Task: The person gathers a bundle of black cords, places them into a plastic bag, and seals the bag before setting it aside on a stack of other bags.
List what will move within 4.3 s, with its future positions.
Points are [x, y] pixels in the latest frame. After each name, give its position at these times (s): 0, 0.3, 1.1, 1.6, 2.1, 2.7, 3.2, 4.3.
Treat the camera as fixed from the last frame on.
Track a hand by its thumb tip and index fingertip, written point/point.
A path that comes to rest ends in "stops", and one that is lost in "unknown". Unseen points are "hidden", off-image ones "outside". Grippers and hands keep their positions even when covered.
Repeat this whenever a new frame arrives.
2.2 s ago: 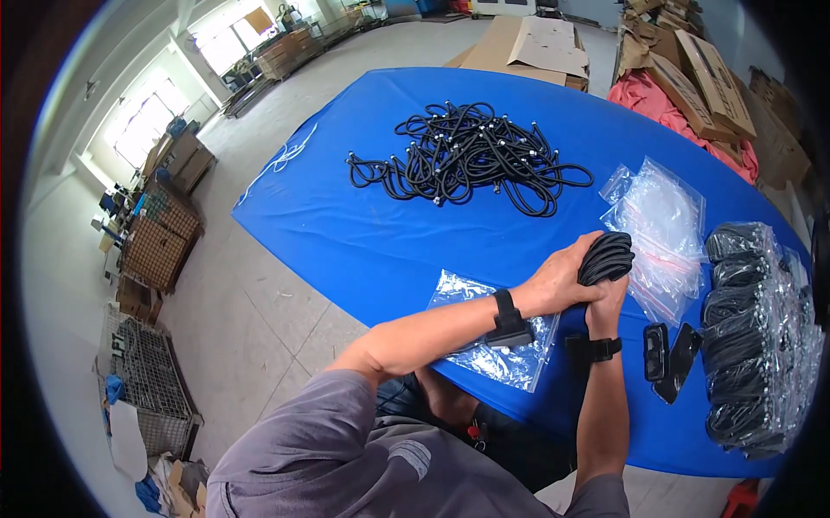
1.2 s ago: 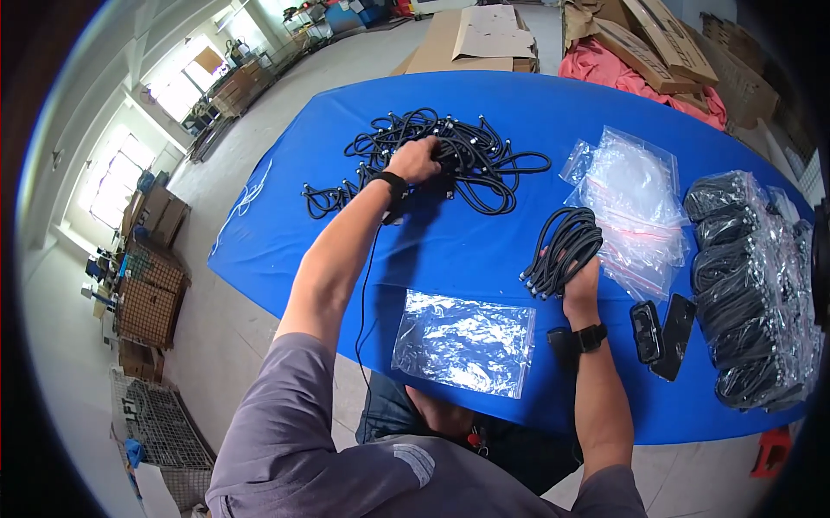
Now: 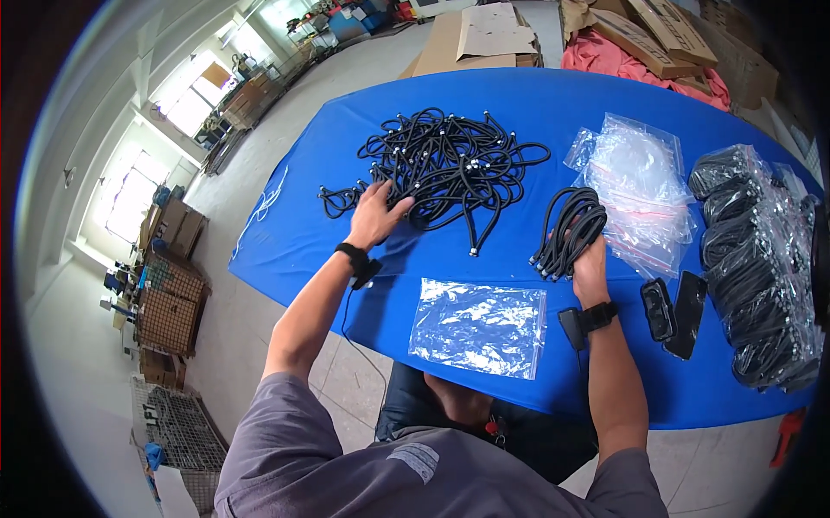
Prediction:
bundle of black cords: [569, 233] [567, 235] [569, 231] [570, 230] [571, 231] [570, 232] [572, 231] [552, 239]
left hand: [401, 201]/[394, 200] [460, 183]/[463, 169] [420, 177]/[419, 181] [418, 161]/[422, 170] [456, 231]/[458, 189] [401, 163]/[402, 147] [427, 214]/[420, 208] [465, 178]/[474, 155]
right hand: [568, 226]/[568, 220] [568, 226]/[565, 222] [569, 224]/[568, 219] [568, 224]/[567, 219] [567, 225]/[567, 220] [567, 229]/[569, 223] [564, 228]/[568, 222] [556, 232]/[553, 232]

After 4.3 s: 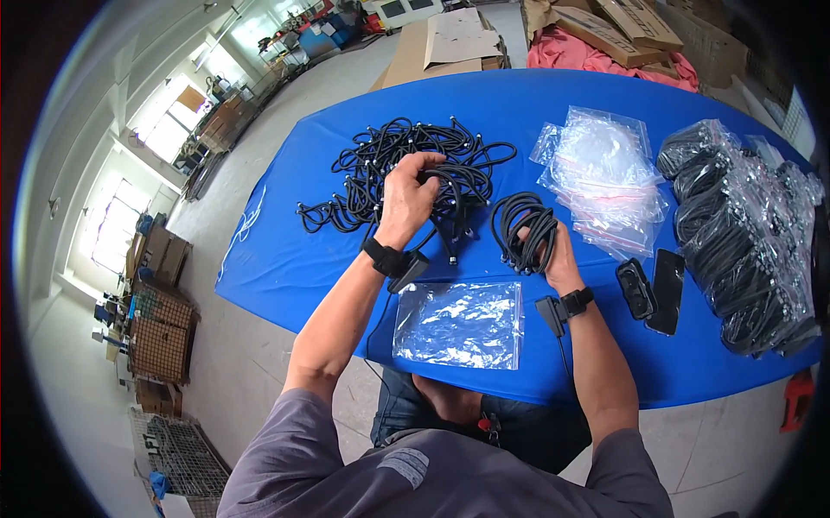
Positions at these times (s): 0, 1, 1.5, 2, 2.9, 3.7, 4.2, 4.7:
bundle of black cords: [524, 232] [524, 234] [527, 229] [542, 223] [549, 221] stops
black looped cord with metal end: hidden [454, 217] [454, 217] [454, 217] [488, 247] [474, 238] stops
left hand: [433, 181]/[441, 158] [522, 194]/[526, 195] [495, 187]/[518, 189] [492, 205]/[532, 211] [476, 246]/[468, 238] [440, 221]/[437, 226] [456, 224]/[459, 229] [417, 212]/[414, 216]
right hand: [527, 224]/[525, 225] [533, 219]/[531, 205] [548, 208]/[535, 209] [537, 220]/[536, 213] [555, 216]/[552, 213] [550, 215]/[554, 211] stops

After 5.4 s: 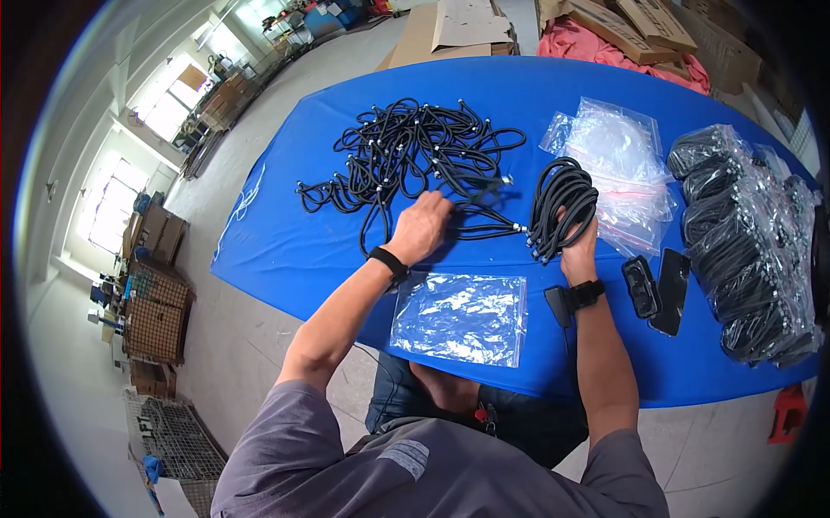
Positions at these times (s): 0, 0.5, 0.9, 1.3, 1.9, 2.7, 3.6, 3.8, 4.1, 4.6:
bundle of black cords: [562, 208] [561, 208] [559, 207] [560, 207] [561, 208] [547, 213] [539, 232] [540, 234] [536, 236] [558, 227]
clear plastic zip bag: [459, 319] [459, 319] [459, 319] [459, 319] [459, 319] [459, 319] [459, 319] [459, 319] [459, 319] [437, 301]
black looped cord with metal end: [480, 227] [480, 227] [480, 227] [480, 227] [480, 227] [461, 209] hidden hidden hidden hidden
black looped cord with metal end: hidden hidden [469, 180] [493, 186] [490, 206] [470, 197] hidden hidden hidden hidden
left hand: [442, 216]/[444, 211] [457, 215]/[461, 208] [460, 201]/[464, 194] [472, 195]/[479, 187] [457, 214]/[432, 207] [457, 184]/[445, 170] [523, 184]/[529, 181] [527, 184]/[542, 185] [520, 189]/[532, 189] [484, 332]/[473, 283]
right hand: [558, 205]/[564, 203] [559, 204]/[562, 202] [560, 203]/[559, 199] [558, 204]/[560, 200] [557, 208]/[561, 202] [554, 203]/[548, 201] [553, 212]/[536, 185] [539, 213]/[529, 187] [530, 220]/[526, 201] [563, 214]/[560, 200]

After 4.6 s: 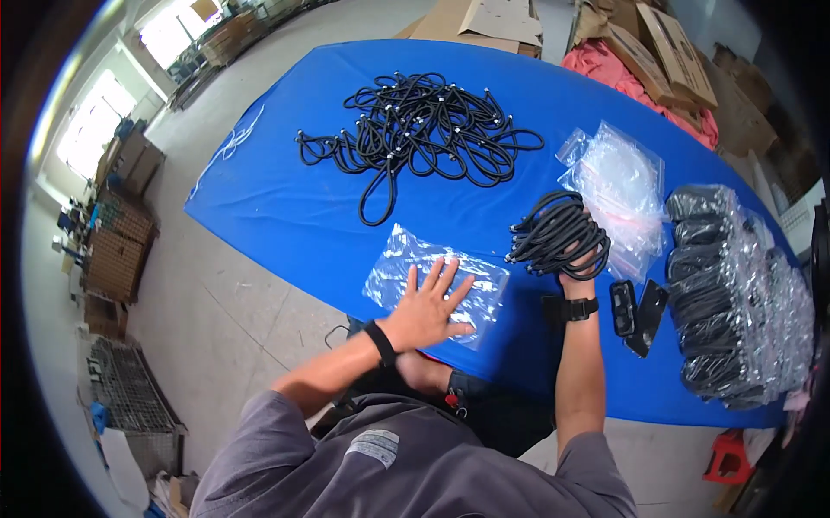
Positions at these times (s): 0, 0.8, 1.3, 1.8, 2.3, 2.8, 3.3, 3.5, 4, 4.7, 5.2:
bundle of black cords: [559, 236] [511, 273] [504, 277] [507, 285] [504, 281] [505, 282] [506, 280] [507, 278] [507, 283] [526, 313] [514, 294]
clear plastic zip bag: [434, 284] [433, 211] stops
left hand: [469, 321]/[466, 271] [511, 329]/[481, 236] [504, 324]/[473, 237] [500, 330]/[520, 289] [495, 328]/[480, 213] [504, 298]/[495, 228] [479, 316]/[488, 233] [480, 325]/[490, 219] [502, 333]/[520, 243] [510, 359]/[545, 303] [514, 338]/[499, 247]
right hand: [568, 225]/[566, 211] [517, 270]/[528, 250] [497, 285]/[515, 266] [501, 291]/[513, 273] [491, 297]/[513, 277] [488, 309]/[523, 267] [485, 310]/[527, 264] [481, 311]/[517, 264] [491, 302]/[531, 265] [507, 325]/[553, 288] [502, 295]/[547, 275]

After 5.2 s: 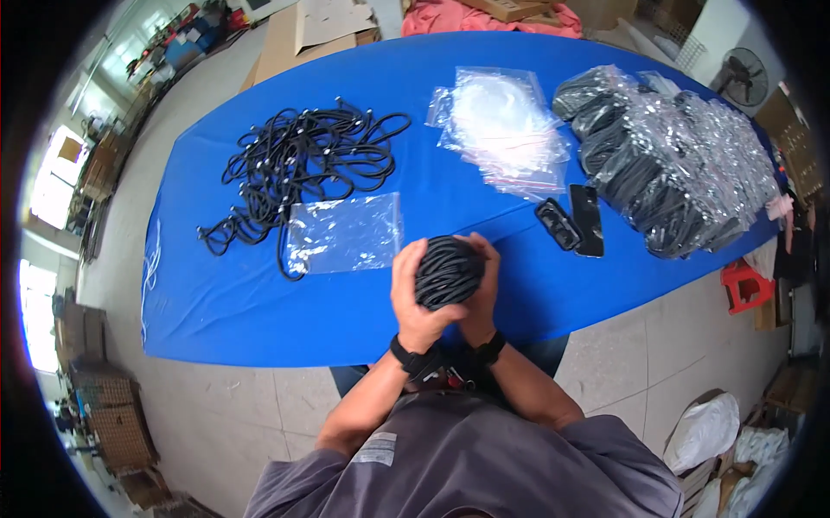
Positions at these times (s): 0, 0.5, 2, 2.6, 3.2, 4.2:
bundle of black cords: [449, 272] [441, 260] [431, 277] [464, 274] [474, 278] [433, 252]
left hand: [466, 312]/[412, 239] [456, 283]/[413, 231] [425, 243]/[416, 220] [416, 227]/[400, 222] [394, 258]/[393, 252] [414, 264]/[397, 241]
right hand: [440, 277]/[471, 237] [444, 275]/[462, 240] [432, 315]/[433, 244] [461, 301]/[458, 245] [477, 300]/[470, 245] [433, 275]/[430, 231]

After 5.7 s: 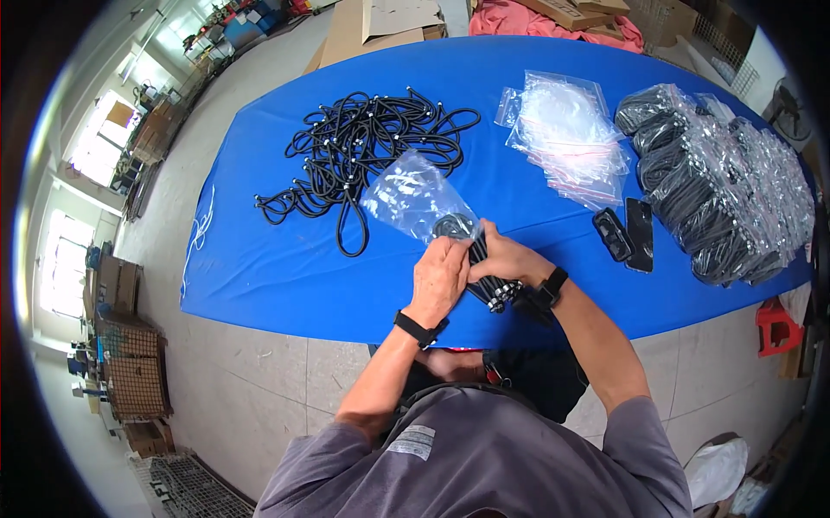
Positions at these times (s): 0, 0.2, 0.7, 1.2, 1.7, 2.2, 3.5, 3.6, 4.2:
bundle of black cords: [475, 259] [476, 255] [484, 251] [475, 242] [469, 257] [473, 250] [470, 264] [474, 273] [463, 246]
clear plastic zip bag: [419, 201] [426, 207] [451, 204] [470, 233] [470, 246] [471, 249] [470, 265] [473, 270] [463, 246]
left hand: [464, 255]/[467, 242] [466, 266]/[467, 254] [439, 232]/[455, 235] [449, 232]/[476, 237] [448, 248]/[454, 252] [430, 234]/[434, 223] [440, 227]/[446, 203] [432, 227]/[438, 203] [412, 233]/[419, 223]
right hand: [469, 278]/[482, 242] [472, 269]/[477, 234] [477, 264]/[473, 229] [494, 228]/[505, 244] [493, 232]/[510, 243] [517, 229]/[521, 222] [507, 300]/[503, 291] [516, 286]/[514, 277] [508, 235]/[508, 227]

